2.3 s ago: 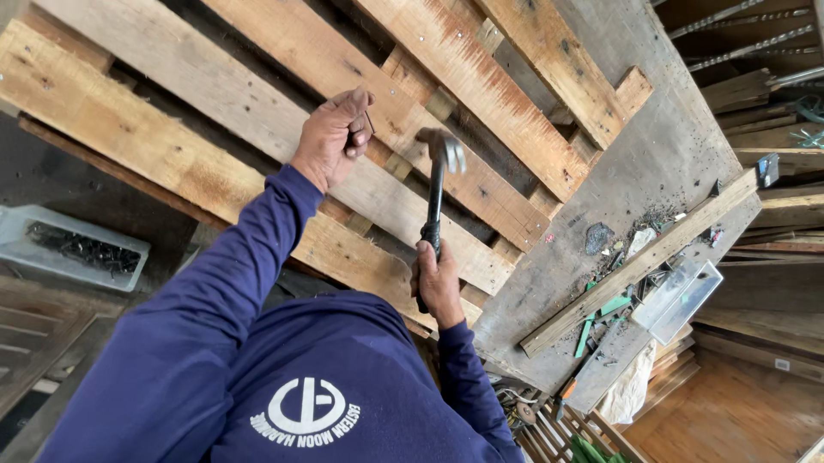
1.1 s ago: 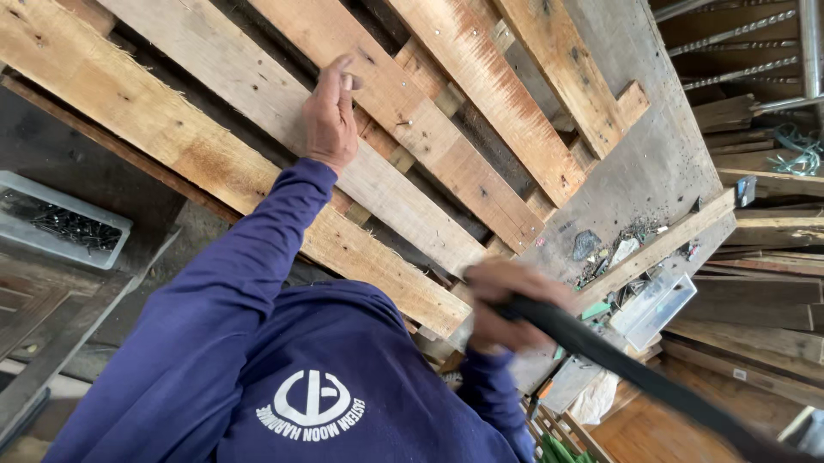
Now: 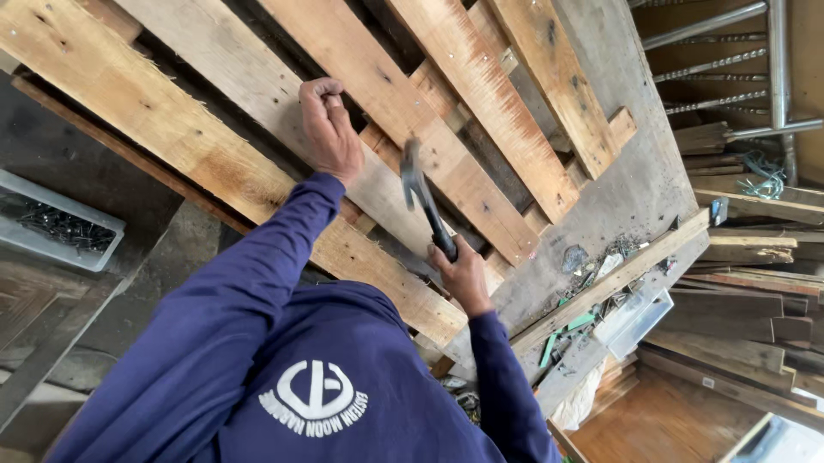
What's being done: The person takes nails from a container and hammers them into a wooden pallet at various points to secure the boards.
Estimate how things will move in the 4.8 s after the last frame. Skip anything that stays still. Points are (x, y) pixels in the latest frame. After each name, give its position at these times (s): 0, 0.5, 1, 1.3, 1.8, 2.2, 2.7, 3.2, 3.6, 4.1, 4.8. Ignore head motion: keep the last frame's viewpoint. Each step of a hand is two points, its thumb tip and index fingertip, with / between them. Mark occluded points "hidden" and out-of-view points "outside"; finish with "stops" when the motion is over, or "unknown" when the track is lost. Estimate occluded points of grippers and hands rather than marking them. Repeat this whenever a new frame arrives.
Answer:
claw hammer with black handle: (429, 206) (415, 205) (430, 197) (448, 206) (425, 251) (411, 247) (363, 305) (362, 283) (370, 213) (275, 229) outside
single nail: hidden hidden hidden hidden (384, 153) (387, 161) (359, 156) (359, 156) hidden hidden hidden
left hand: (330, 88)/(338, 80) (321, 79)/(331, 74) (326, 118)/(328, 99) (284, 106)/(270, 98) (382, 162)/(383, 155) (384, 168)/(390, 156) (348, 80)/(339, 28) (347, 74)/(330, 18) (336, 73)/(323, 26) (187, 255)/(181, 243) (43, 256)/(21, 246)
right hand: (429, 246)/(442, 249) (411, 240)/(411, 246) (421, 239)/(413, 251) (433, 240)/(429, 243) (396, 289)/(397, 288) (365, 284)/(372, 279) (362, 299)/(361, 283) (362, 276)/(359, 268) (362, 258)/(361, 266) (320, 269)/(345, 252) outside

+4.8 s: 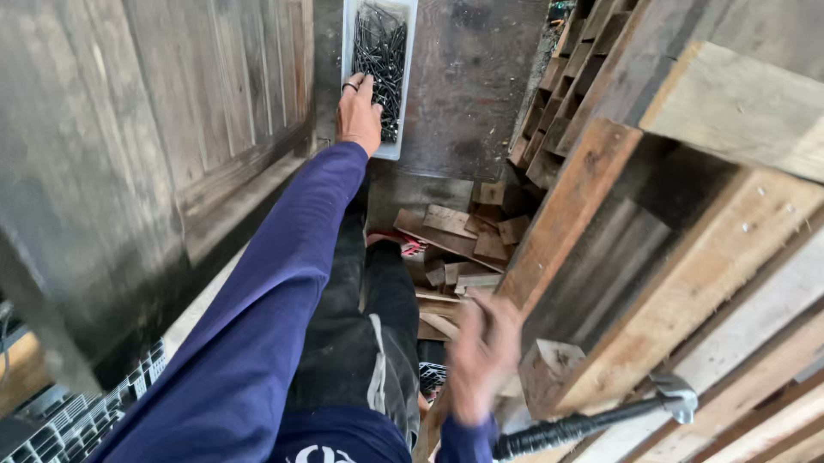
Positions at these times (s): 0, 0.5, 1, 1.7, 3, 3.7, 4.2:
handful of nails: hidden hidden hidden (357, 96) (344, 95) (343, 80) (357, 96)
left hand: (377, 103)/(370, 73) (341, 86)/(335, 68) (340, 56)/(340, 51) (352, 57)/(367, 74) (326, 36)/(344, 62) (330, 34)/(348, 61) (343, 45)/(355, 74)
right hand: (471, 311)/(476, 301) (354, 80)/(370, 59) (367, 92)/(372, 89) (358, 113)/(361, 100) (383, 123)/(381, 113) (376, 125)/(373, 127) (376, 89)/(373, 93)

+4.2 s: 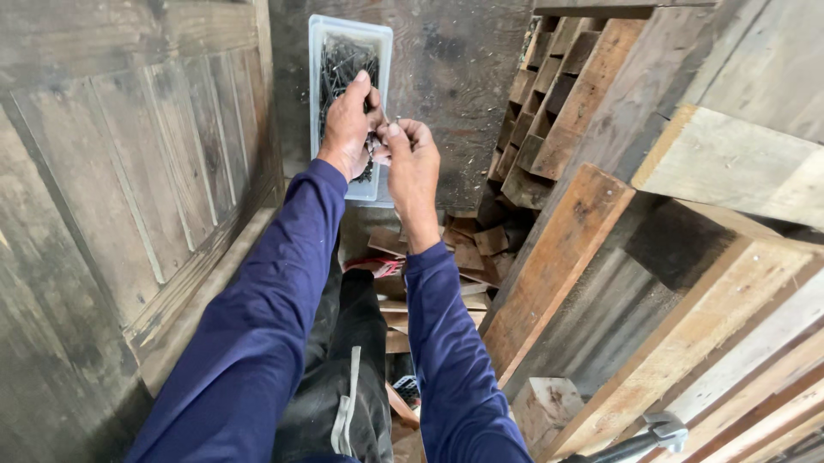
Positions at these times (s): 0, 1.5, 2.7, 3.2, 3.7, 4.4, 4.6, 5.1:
claw hammer with black handle: (631, 446) outside outside outside outside outside outside outside
handful of nails: (372, 129) (653, 388) (713, 388) (759, 370) (756, 367) (713, 393) (690, 394) (673, 415)
single nail: hidden hidden (718, 396) (697, 391) hidden hidden hidden hidden
left hand: (361, 73)/(372, 103) (661, 391)/(654, 384) (713, 396)/(718, 394) (784, 386)/(767, 369) (764, 374)/(764, 372) (753, 408)/(759, 392) (737, 400)/(729, 394) (704, 421)/(694, 412)
right hand: (394, 126)/(390, 127) (621, 405)/(643, 406) (600, 429)/(590, 417) (616, 460)/(598, 441) (599, 423)/(580, 415) (597, 445)/(584, 420) (588, 411)/(571, 395) (560, 398)/(545, 386)

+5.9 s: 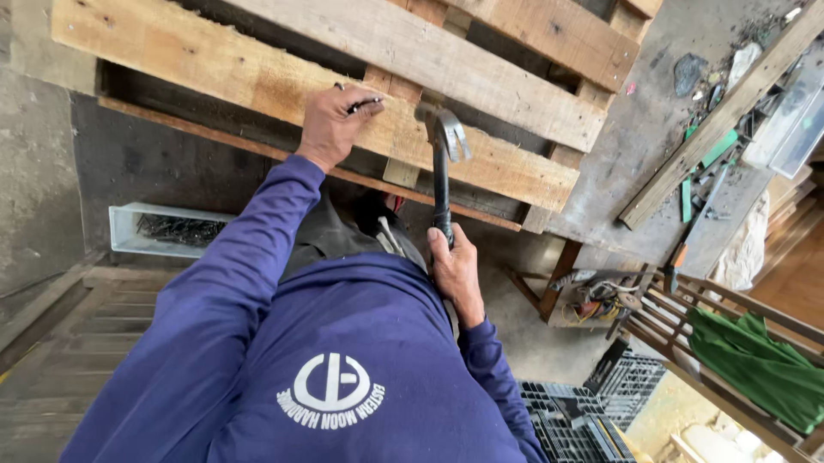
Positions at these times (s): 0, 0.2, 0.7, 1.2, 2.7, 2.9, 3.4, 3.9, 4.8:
claw hammer with black handle: (442, 180) (428, 185) (477, 212) (419, 184) (434, 166) (422, 179) outside (781, 13) (723, 41)
handful of nails: (357, 107) (362, 114) (309, 48) (301, 46) (326, 72) (319, 72) (331, 101) outside outside
single nail: (377, 100) (381, 109) (382, 121) hidden hidden hidden hidden hidden hidden
left hand: (382, 108)/(380, 97) (386, 112)/(383, 103) (324, 36)/(324, 20) (312, 35)/(306, 19) (344, 74)/(341, 66) (337, 73)/(332, 66) (334, 60)/(332, 65) outside outside
right hand: (431, 232)/(435, 245) (418, 232)/(423, 239) (443, 235)/(447, 230) (434, 231)/(431, 239) (421, 213)/(414, 228) (414, 220)/(415, 234) (737, 185)/(709, 170) (742, 71)/(714, 82) (694, 83)/(670, 94)

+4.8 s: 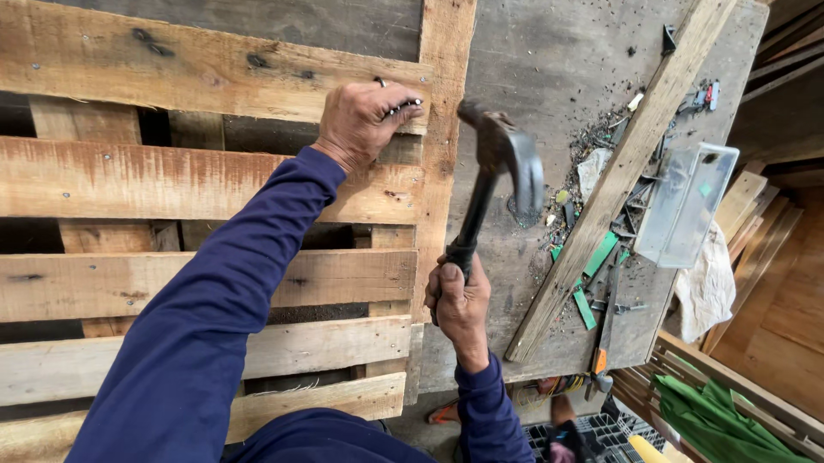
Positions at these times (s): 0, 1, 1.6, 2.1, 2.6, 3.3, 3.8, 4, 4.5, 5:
claw hammer with black handle: (483, 193) outside outside outside (525, 228) (607, 278) (729, 321) (440, 215) (444, 202) (447, 172)
handful of nails: (397, 108) (340, 69) (322, 55) (334, 61) (360, 96) (362, 97) (308, 73) (311, 93) (300, 91) (294, 64)
single nail: (416, 102) (408, 126) (408, 126) (408, 126) (408, 126) (408, 126) (408, 126) hidden hidden hidden
single nail: hidden hidden hidden (343, 47) (386, 84) (394, 108) (394, 108) hidden hidden hidden
left hand: (420, 110)/(416, 100) (353, 50)/(349, 52) (336, 45)/(337, 51) (343, 57)/(346, 54) (394, 89)/(391, 85) (378, 86)/(383, 61) (318, 65)/(316, 52) (316, 67)/(314, 53) (306, 67)/(312, 59) (306, 58)/(310, 48)
right hand: (449, 265)/(441, 262) outside/(677, 364) (625, 345)/(609, 308) (541, 293)/(526, 274) (473, 266)/(472, 261) (541, 305)/(519, 278) (647, 312)/(614, 284) (433, 243)/(436, 253) (452, 235)/(444, 247) (455, 225)/(451, 238)

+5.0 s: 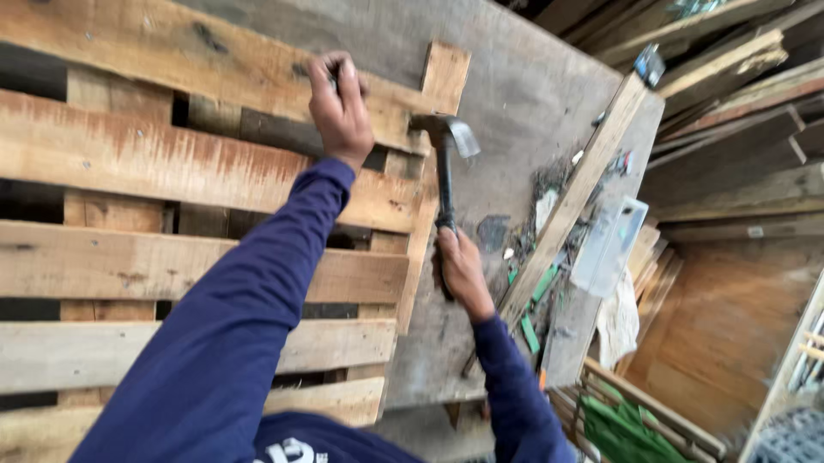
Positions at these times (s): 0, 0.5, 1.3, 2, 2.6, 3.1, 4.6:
claw hammer with black handle: (444, 186) (681, 245) outside outside outside outside outside
wooden pallet: (154, 264) (154, 264) (154, 264) (154, 264) (154, 264) (154, 264) outside
handful of nails: (335, 80) (349, 126) outside outside hidden hidden hidden
left hand: (348, 76)/(350, 70) (345, 84)/(351, 100) outside outside outside outside outside
right hand: (448, 231)/(441, 244) (600, 215)/(564, 195) (285, 402)/(289, 402) outside outside outside (188, 379)/(171, 356)

